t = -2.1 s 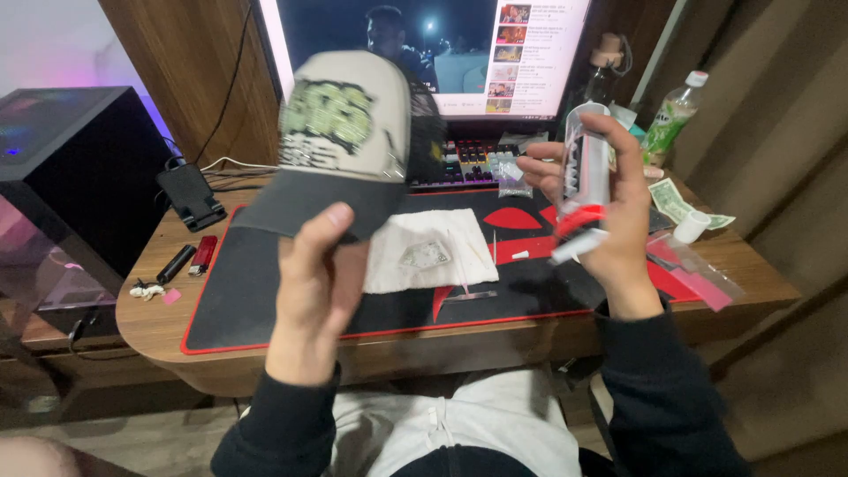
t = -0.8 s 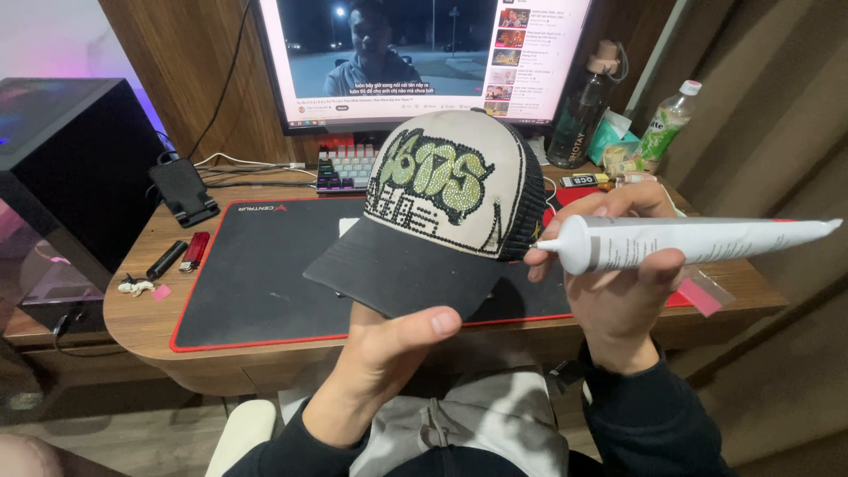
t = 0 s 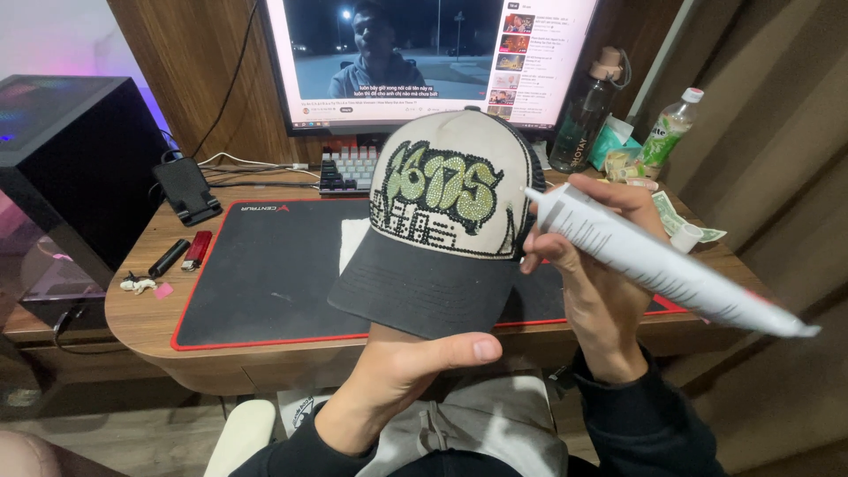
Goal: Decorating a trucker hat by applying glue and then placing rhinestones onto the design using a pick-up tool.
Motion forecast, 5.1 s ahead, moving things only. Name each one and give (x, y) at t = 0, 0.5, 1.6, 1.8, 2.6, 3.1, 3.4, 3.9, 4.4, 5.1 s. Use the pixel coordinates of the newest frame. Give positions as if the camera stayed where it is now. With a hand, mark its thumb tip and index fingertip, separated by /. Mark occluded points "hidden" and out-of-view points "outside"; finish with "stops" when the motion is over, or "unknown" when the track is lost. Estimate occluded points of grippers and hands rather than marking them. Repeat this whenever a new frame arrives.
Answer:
rhinestone trucker hat: (437, 223) (446, 227) (382, 183) (383, 184) (440, 221) stops
B-7000 glue tube: (662, 265) (660, 292) (679, 280) (677, 277) (660, 304) (658, 316) (655, 320) (662, 309) stops
left hand: (496, 341)/(488, 253) (457, 322)/(449, 235) (411, 298)/(394, 236) (410, 292)/(391, 221) (485, 339)/(482, 263) (483, 342)/(493, 273) (480, 342)/(474, 265) (485, 348)/(484, 271) (485, 349)/(484, 273) (484, 350)/(483, 278)
right hand: (544, 240)/(583, 191) (543, 239)/(575, 217) (581, 232)/(597, 200) (579, 227)/(595, 199) (548, 249)/(578, 212) (529, 273)/(555, 236) (523, 274)/(553, 235) (547, 243)/(580, 218) (549, 241)/(583, 220) (558, 241)/(585, 223)

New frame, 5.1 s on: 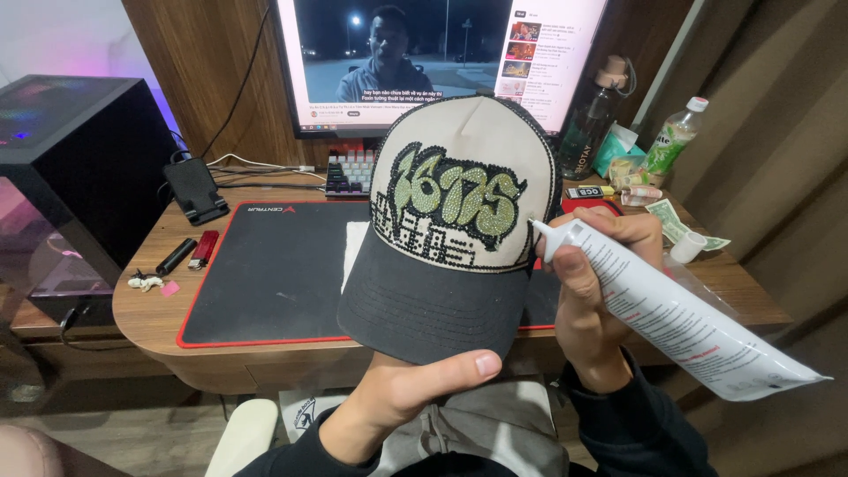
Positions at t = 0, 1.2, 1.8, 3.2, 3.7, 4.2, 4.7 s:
right hand: (567, 246)/(594, 229) (576, 242)/(599, 243) (578, 243)/(599, 241) (577, 247)/(597, 240) (571, 246)/(588, 235) (571, 248)/(588, 238) (567, 247)/(587, 246)

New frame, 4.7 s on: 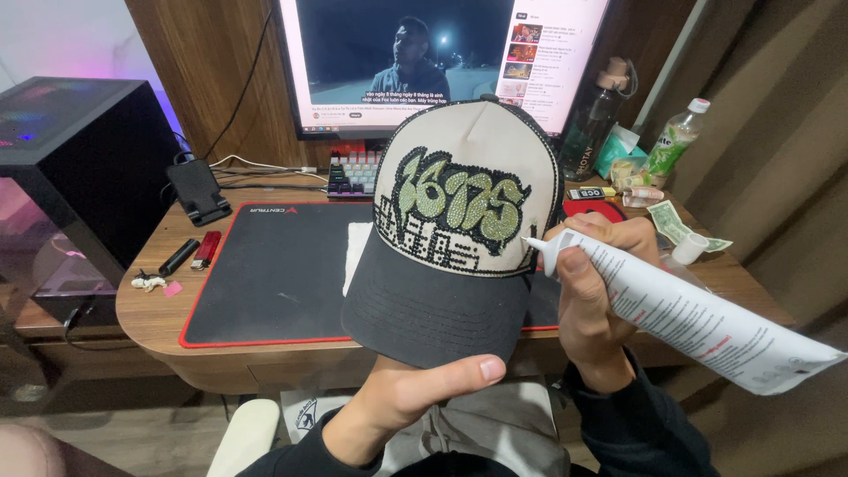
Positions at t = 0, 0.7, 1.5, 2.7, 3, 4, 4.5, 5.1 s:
rhinestone trucker hat: (452, 232) (452, 232) (455, 234) (453, 234) (453, 233) (335, 178) (340, 180) (388, 202)
B-7000 glue tube: (681, 315) (682, 317) (688, 315) (685, 313) (685, 312) (602, 208) (556, 207) (516, 236)
left hand: (496, 359)/(496, 297) (497, 361)/(494, 287) (498, 365)/(500, 301) (497, 362)/(497, 292) (496, 361)/(496, 293) (347, 224)/(366, 182) (358, 229)/(375, 197) (425, 257)/(416, 219)
right hand: (568, 248)/(588, 246) (567, 252)/(587, 249) (576, 246)/(593, 244) (571, 248)/(589, 247) (569, 251)/(589, 252) (532, 192)/(542, 206) (510, 207)/(528, 169) (509, 235)/(513, 174)

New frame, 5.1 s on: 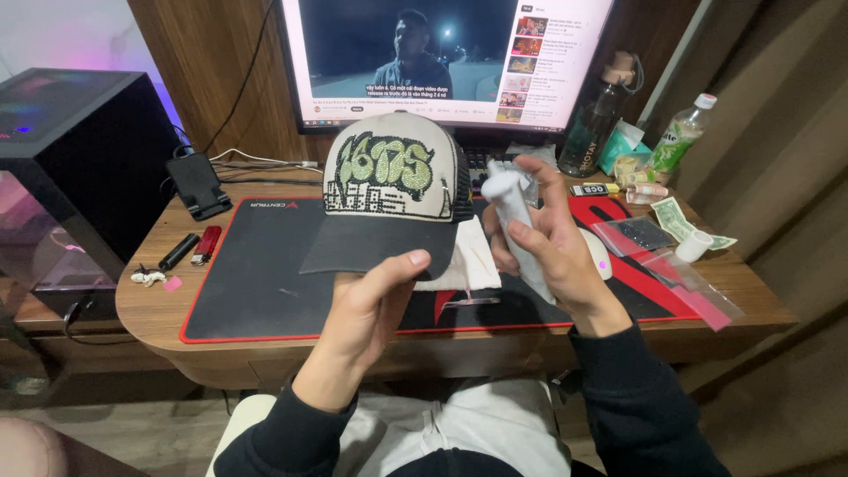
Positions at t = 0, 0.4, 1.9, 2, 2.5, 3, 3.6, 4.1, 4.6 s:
rhinestone trucker hat: (391, 196) (394, 197) (395, 198) (398, 195) (419, 197) (352, 162) (343, 162) (353, 166) (432, 213)
B-7000 glue tube: (519, 232) (517, 253) (518, 255) (522, 251) (572, 235) (559, 193) (490, 220) (496, 218) hidden
white cotton swab: (498, 254) (498, 254) (498, 254) (498, 254) (498, 254) (498, 254) (498, 254) (529, 239) (587, 210)
left hand: (428, 252)/(419, 213) (456, 276)/(440, 216) (449, 278)/(434, 220) (434, 279)/(416, 219) (380, 244)/(407, 210) (324, 214)/(332, 165) (317, 211)/(329, 159) (329, 220)/(342, 164) (425, 302)/(438, 254)
right hand: (513, 230)/(517, 169) (499, 239)/(478, 234) (488, 243)/(487, 246) (494, 240)/(486, 240) (610, 184)/(535, 184) (527, 175)/(532, 185) (476, 211)/(475, 201) (474, 253)/(482, 255) (576, 199)/(575, 200)

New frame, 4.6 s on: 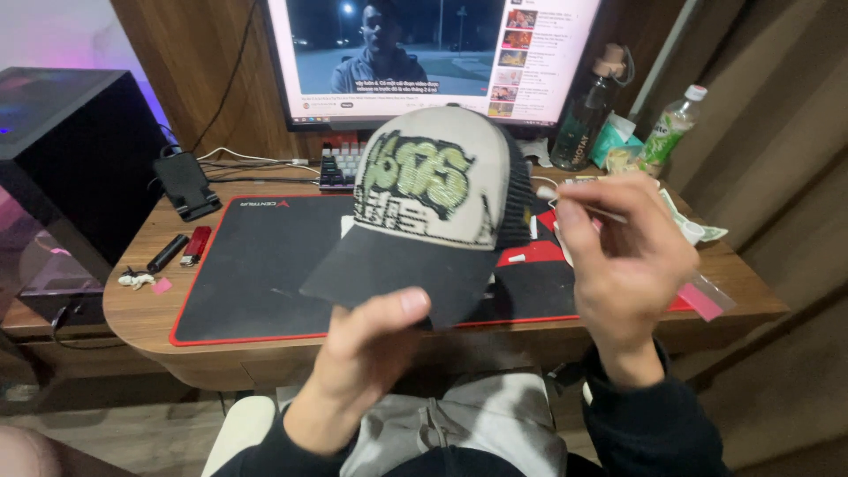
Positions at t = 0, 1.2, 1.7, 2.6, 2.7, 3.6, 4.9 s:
rhinestone trucker hat: (424, 212) (432, 233) (442, 235) (434, 234) stops
white cotton swab: (580, 207) (550, 237) (542, 230) (529, 219) (529, 219) (525, 219) (519, 226)
left hand: (419, 302)/(431, 253) (447, 372)/(427, 265) (454, 355)/(437, 258) (458, 338)/(441, 247) (460, 339)/(446, 258) (463, 342)/(448, 255) (462, 341)/(454, 263)
right hand: (569, 195)/(568, 196) (553, 235)/(569, 238) (554, 224)/(558, 227) (540, 217)/(536, 220) (537, 218)/(537, 219) (528, 220)/(529, 219) (526, 222)/(526, 225)

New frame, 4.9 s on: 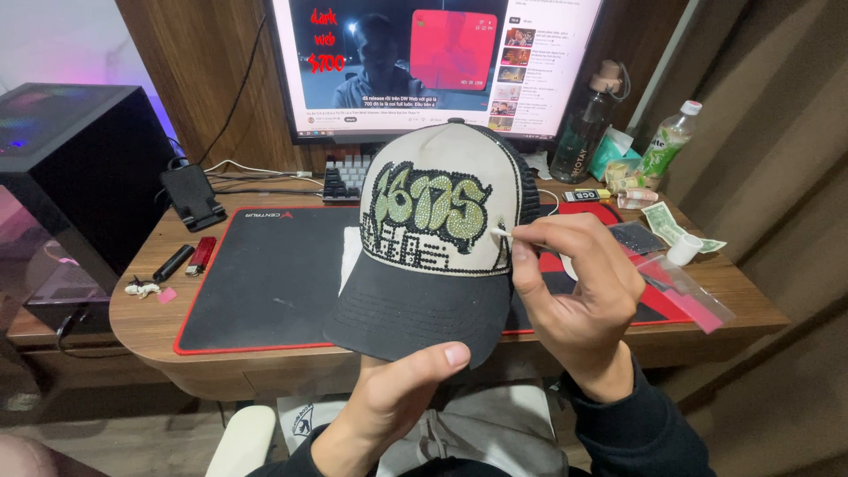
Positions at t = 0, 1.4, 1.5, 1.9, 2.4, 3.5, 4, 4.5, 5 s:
rhinestone trucker hat: (431, 242) (432, 242) (432, 241) (431, 243) (429, 242) (430, 246) (429, 246) (357, 198) (257, 168)
white cotton swab: (514, 236) (518, 237) (518, 236) (520, 232) (516, 237) (510, 239) (510, 238) (567, 195) (482, 257)
left hand: (460, 348)/(453, 273) (459, 351)/(449, 269) (458, 351)/(449, 271) (461, 351)/(451, 274) (461, 351)/(449, 266) (415, 325)/(412, 252) (417, 324)/(418, 251) (299, 262)/(334, 205) (141, 233)/(211, 153)
right hand: (522, 232)/(522, 236) (525, 233)/(527, 237) (525, 232)/(527, 235) (526, 231)/(528, 233) (524, 233)/(525, 237) (518, 238)/(519, 236) (517, 237)/(519, 236) (563, 190)/(561, 185) (484, 246)/(481, 247)

